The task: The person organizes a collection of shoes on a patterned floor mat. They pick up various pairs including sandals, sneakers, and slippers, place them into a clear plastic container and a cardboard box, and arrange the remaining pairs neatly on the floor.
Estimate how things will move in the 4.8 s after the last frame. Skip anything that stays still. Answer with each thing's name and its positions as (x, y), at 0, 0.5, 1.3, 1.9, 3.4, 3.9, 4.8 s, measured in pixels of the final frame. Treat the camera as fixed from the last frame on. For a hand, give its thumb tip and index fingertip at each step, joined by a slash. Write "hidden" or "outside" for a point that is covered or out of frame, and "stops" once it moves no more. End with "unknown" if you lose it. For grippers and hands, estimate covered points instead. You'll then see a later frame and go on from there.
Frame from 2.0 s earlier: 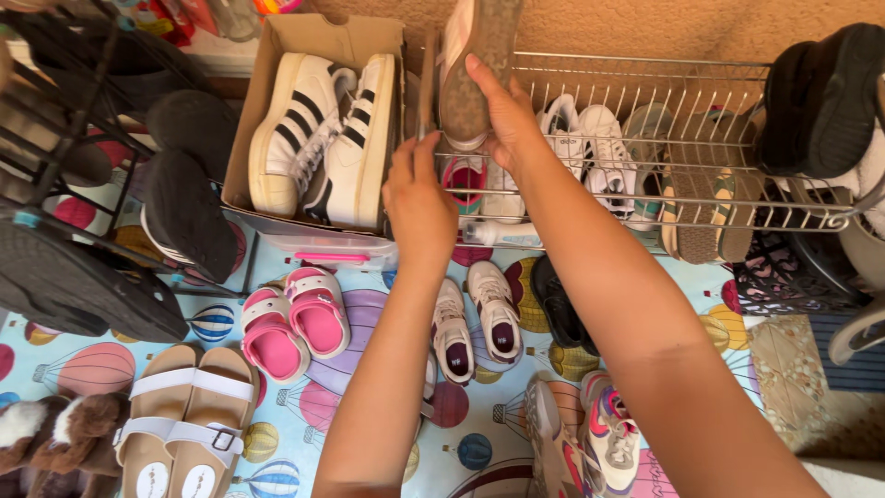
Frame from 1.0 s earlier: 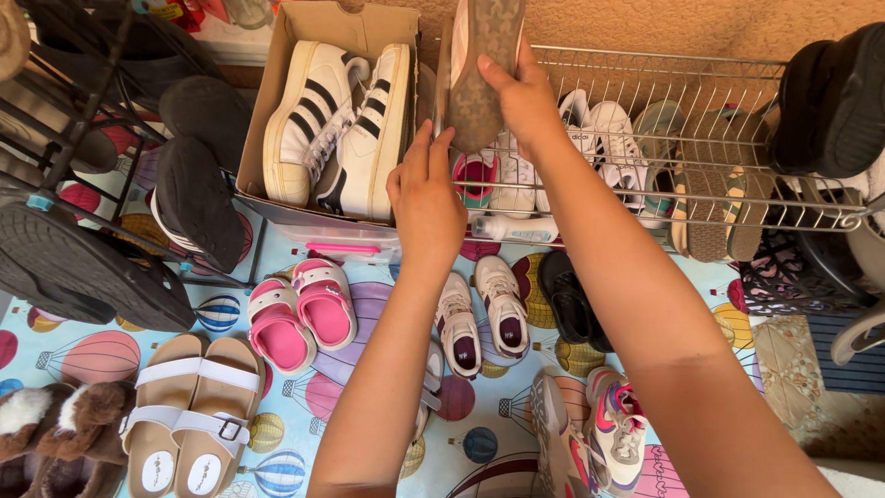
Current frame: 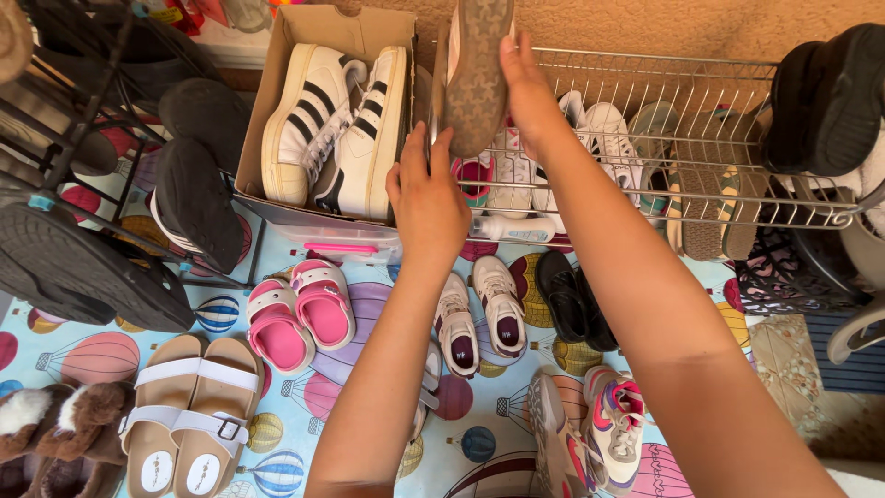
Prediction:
pink sneaker with brown star-patterned sole: (478, 72) (482, 79) (465, 117) stops
white, pink and purple sneaker: (559, 437) (559, 437) (559, 437) (522, 425) (517, 432) (522, 431) (513, 409)
white, pink and purple sneaker: (614, 427) (614, 427) (614, 427) (598, 440) (603, 437) (611, 440) (552, 450)
left hand: (447, 180)/(446, 132) (450, 189)/(434, 137) (574, 462)/(559, 401) (490, 449)/(488, 409) (490, 484)/(503, 470) (523, 465)/(509, 425) (535, 479)/(504, 426)
right hand: (508, 43)/(520, 28) (528, 43)/(493, 55) (621, 424)/(645, 390) (625, 444)/(598, 421) (548, 490)/(522, 463) (568, 439)/(582, 421) (531, 464)/(514, 431)

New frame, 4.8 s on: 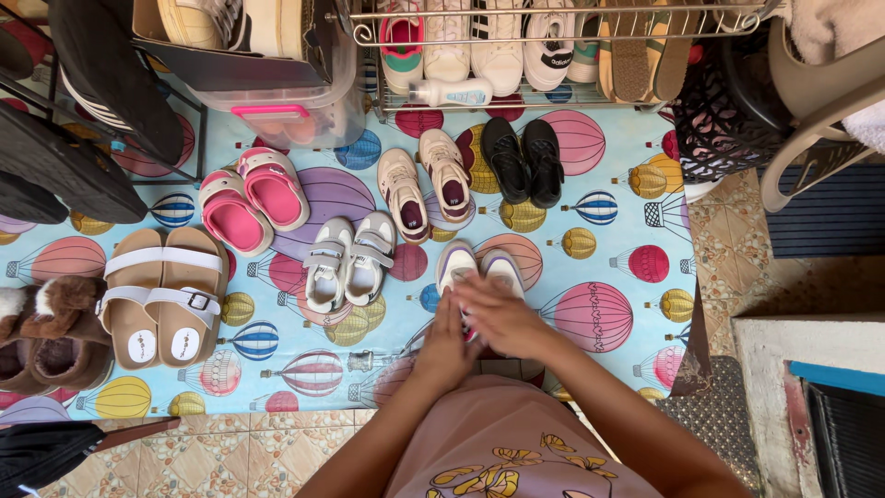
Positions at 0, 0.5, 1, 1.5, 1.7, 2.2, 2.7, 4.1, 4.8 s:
white, pink and purple sneaker: (458, 281) (454, 300) stops
pair of grey-white velcro sneakers: (350, 261) (350, 261) (348, 268) (383, 305) stops
pair of tan sandals with white straps: (163, 296) (163, 296) (163, 296) (163, 296) (163, 296) (162, 303) (252, 340) (278, 348) (278, 348)
left hand: (482, 339)/(452, 298) (470, 358)/(447, 302) (380, 307)/(366, 296) (357, 347)/(355, 311) (203, 331)/(152, 325) (158, 312)/(150, 320) (241, 362)/(232, 358) outside (10, 392)/outside
right hand: (472, 320)/(457, 295) (446, 267)/(441, 238) (450, 268)/(447, 243) (444, 270)/(442, 243) (443, 270)/(442, 241) stops

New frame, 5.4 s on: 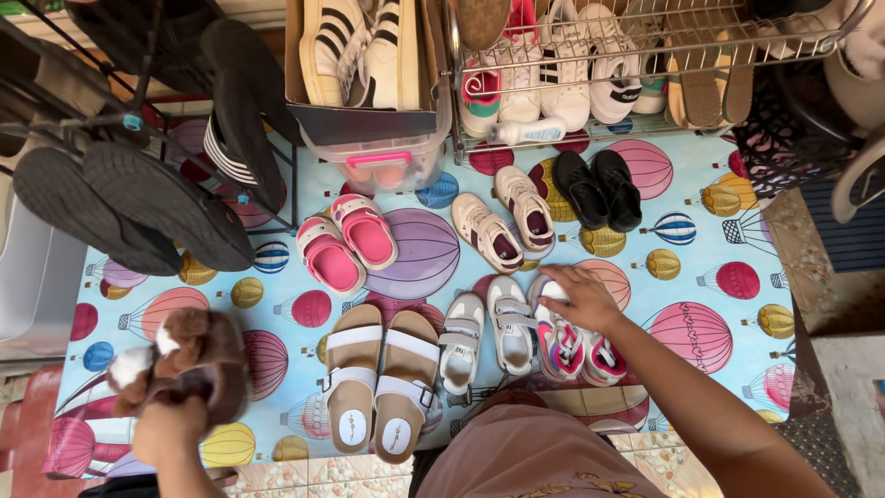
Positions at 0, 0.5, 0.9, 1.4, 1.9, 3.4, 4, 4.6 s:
pair of brown furry slippers: (187, 367) (439, 240) (434, 248) (434, 245) (437, 242) (439, 232) stops
pair of cream sneakers with maroon lining: (505, 220) (505, 220) (505, 220) (505, 220) (522, 216) stops
left hand: (195, 397)/(177, 400) (433, 262)/(428, 257) (433, 271)/(425, 270) (434, 269)/(424, 270) (441, 265)/(430, 265) (370, 331)/(339, 308) (385, 350)/(368, 330) (376, 384)/(370, 380)
right hand: (542, 302)/(542, 267) (544, 300)/(547, 266) (543, 300)/(544, 266) (528, 263)/(531, 234) (524, 244)/(517, 232) (558, 308)/(567, 275) (539, 334)/(546, 294) (560, 322)/(568, 301)

